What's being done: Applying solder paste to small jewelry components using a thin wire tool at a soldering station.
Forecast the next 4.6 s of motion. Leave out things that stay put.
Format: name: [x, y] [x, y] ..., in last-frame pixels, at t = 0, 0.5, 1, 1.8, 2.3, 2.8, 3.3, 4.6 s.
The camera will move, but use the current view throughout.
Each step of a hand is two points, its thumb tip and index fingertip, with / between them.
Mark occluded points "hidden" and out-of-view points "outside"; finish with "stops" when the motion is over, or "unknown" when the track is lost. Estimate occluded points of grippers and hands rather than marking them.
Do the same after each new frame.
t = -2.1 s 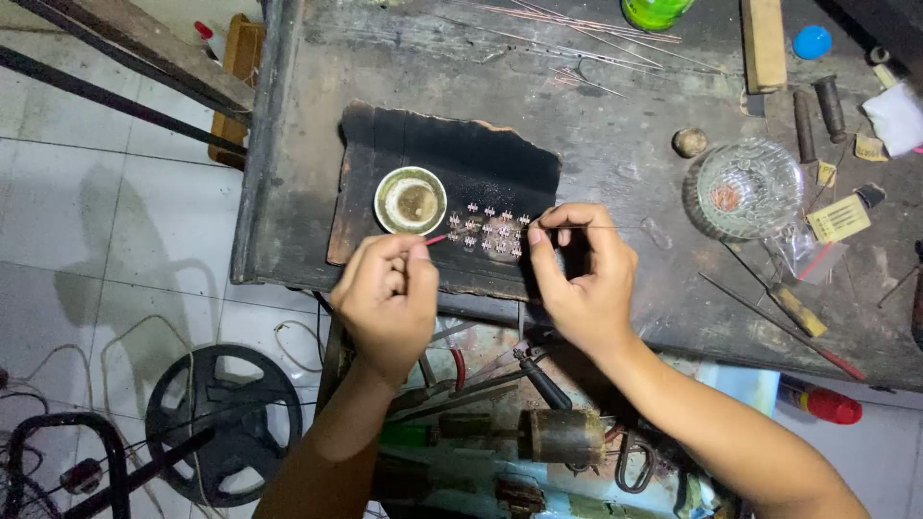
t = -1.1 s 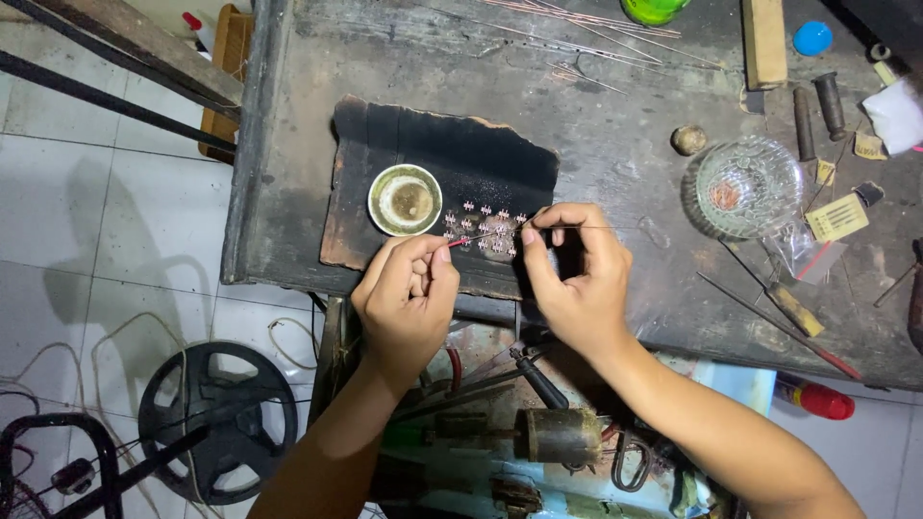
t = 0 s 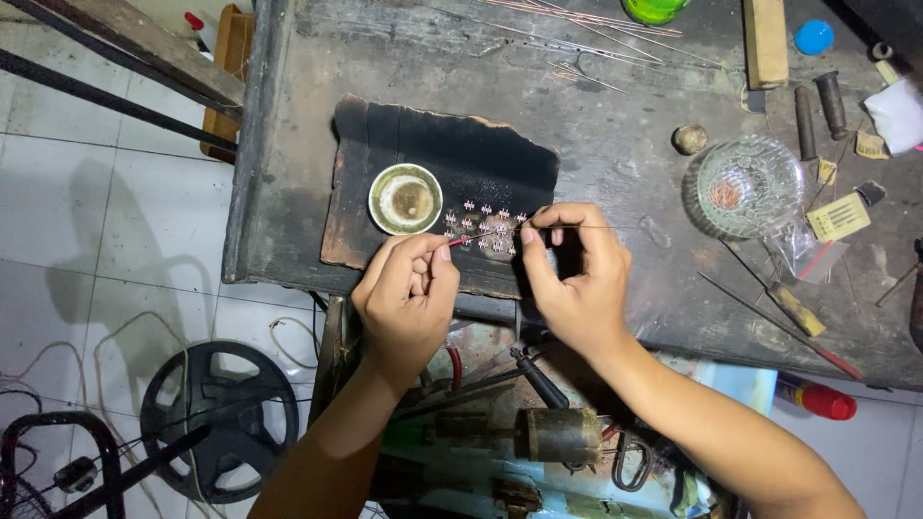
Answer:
red-handled wire applicator: [461, 241] [461, 240] [462, 240] [459, 240] [386, 216] [391, 218] [394, 222] [471, 248]
left hand: [434, 241]/[445, 237] [435, 242]/[445, 240] [433, 242]/[443, 240] [430, 244]/[440, 242] [354, 229]/[361, 227] [362, 229]/[367, 229] [366, 233]/[370, 235] [441, 253]/[448, 251]

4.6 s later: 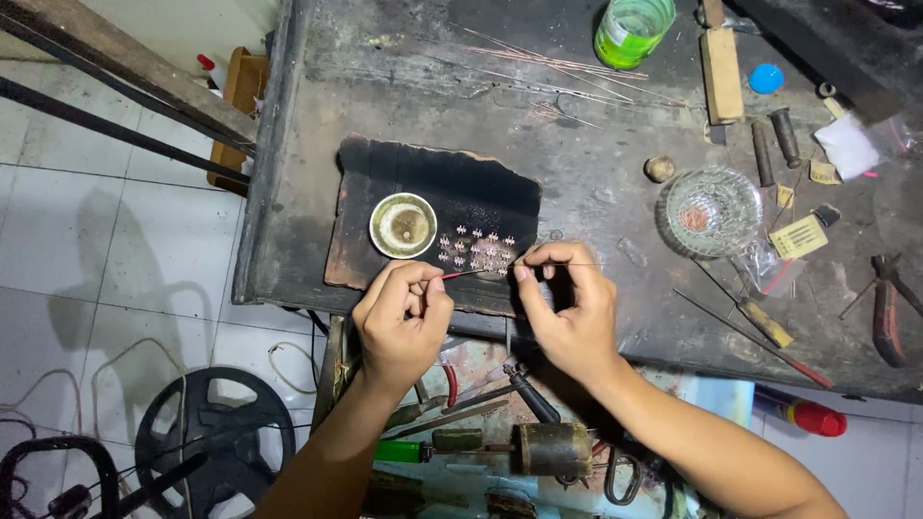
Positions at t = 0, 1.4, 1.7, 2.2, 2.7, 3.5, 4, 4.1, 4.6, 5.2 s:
red-handled wire applicator: [459, 274] [455, 271] [455, 271] [455, 271] [454, 272] [424, 259] [385, 241] [385, 240] [386, 240] [447, 272]
left hand: [431, 279]/[438, 276] [428, 276]/[435, 273] [429, 276]/[435, 273] [429, 275]/[436, 273] [427, 276]/[435, 272] [397, 268]/[403, 265] [357, 250]/[363, 249] [357, 251]/[363, 248] [358, 249]/[365, 247] [421, 273]/[429, 274]

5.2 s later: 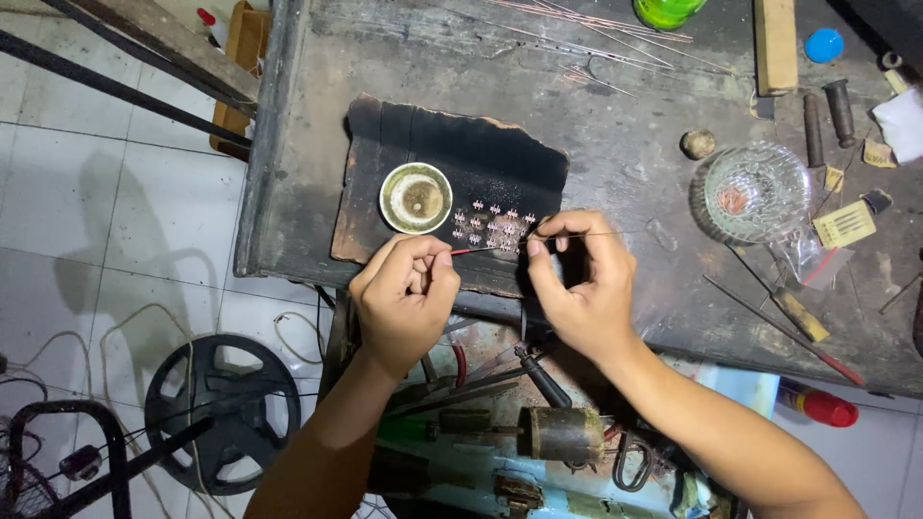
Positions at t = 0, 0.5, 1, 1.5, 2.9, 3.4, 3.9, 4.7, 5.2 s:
red-handled wire applicator: [466, 251] [467, 249] [468, 249] [467, 248] [399, 216] [397, 215] [397, 214] [449, 244] [454, 245]
left hand: [438, 251]/[446, 252] [438, 250]/[447, 249] [438, 250]/[447, 249] [437, 250]/[446, 248] [366, 225]/[375, 226] [368, 224]/[373, 224] [369, 223]/[376, 221] [420, 243]/[430, 241] [425, 243]/[434, 242]
right hand: [535, 238]/[543, 234] [534, 239]/[541, 233] [535, 239]/[540, 232] [536, 238]/[542, 232] [535, 238]/[540, 234] [541, 221]/[549, 217] [530, 223]/[540, 220] [524, 232]/[532, 226] [521, 234]/[529, 228]

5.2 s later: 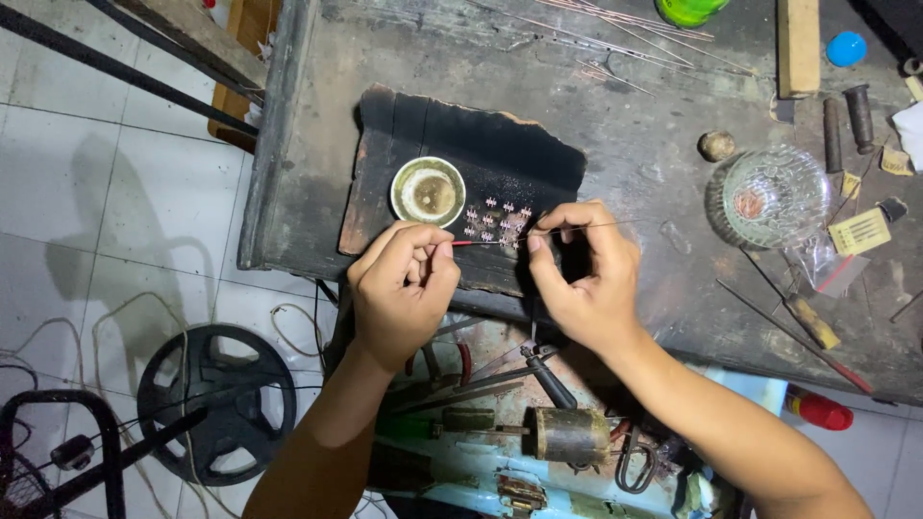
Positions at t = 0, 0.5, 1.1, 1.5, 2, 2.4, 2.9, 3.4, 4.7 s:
red-handled wire applicator: [467, 244] [468, 242] [468, 244] [468, 243] [468, 243] [467, 242] [454, 235] [411, 211] [463, 241]
left hand: [437, 241]/[447, 240] [438, 242]/[449, 241] [438, 243]/[448, 242] [437, 243]/[448, 239] [438, 240]/[448, 239] [436, 242]/[449, 239] [420, 235]/[431, 231] [380, 219]/[387, 217] [431, 239]/[445, 237]

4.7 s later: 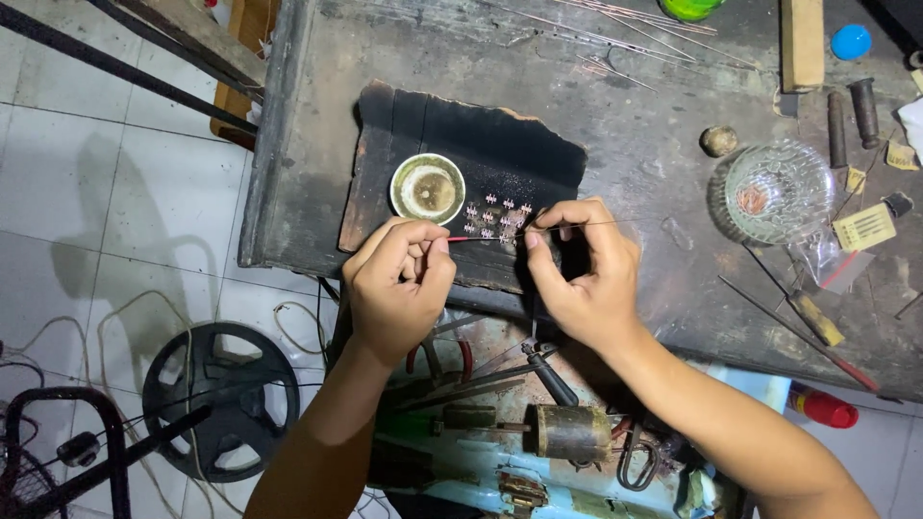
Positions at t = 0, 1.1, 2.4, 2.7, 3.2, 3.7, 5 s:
red-handled wire applicator: [463, 239] [463, 239] [464, 238] [463, 238] [463, 238] [413, 212] [417, 217]
left hand: [431, 238]/[444, 235] [434, 237]/[444, 236] [433, 237]/[446, 234] [433, 236]/[443, 234] [433, 237]/[444, 236] [382, 223]/[390, 218] [388, 222]/[397, 223]

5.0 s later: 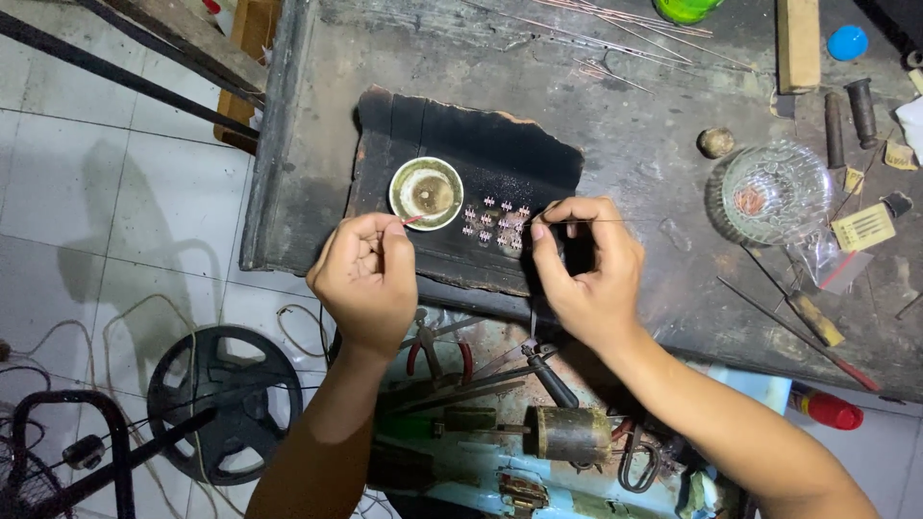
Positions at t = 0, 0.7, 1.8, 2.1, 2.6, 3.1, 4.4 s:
red-handled wire applicator: [415, 219] [467, 232] [468, 230] [466, 231] [467, 231] [414, 214] [463, 232]
left hand: [387, 225]/[396, 226] [439, 235]/[447, 231] [439, 234]/[448, 230] [438, 234]/[446, 229] [437, 233]/[448, 230] [384, 224]/[392, 219] [438, 234]/[443, 231]

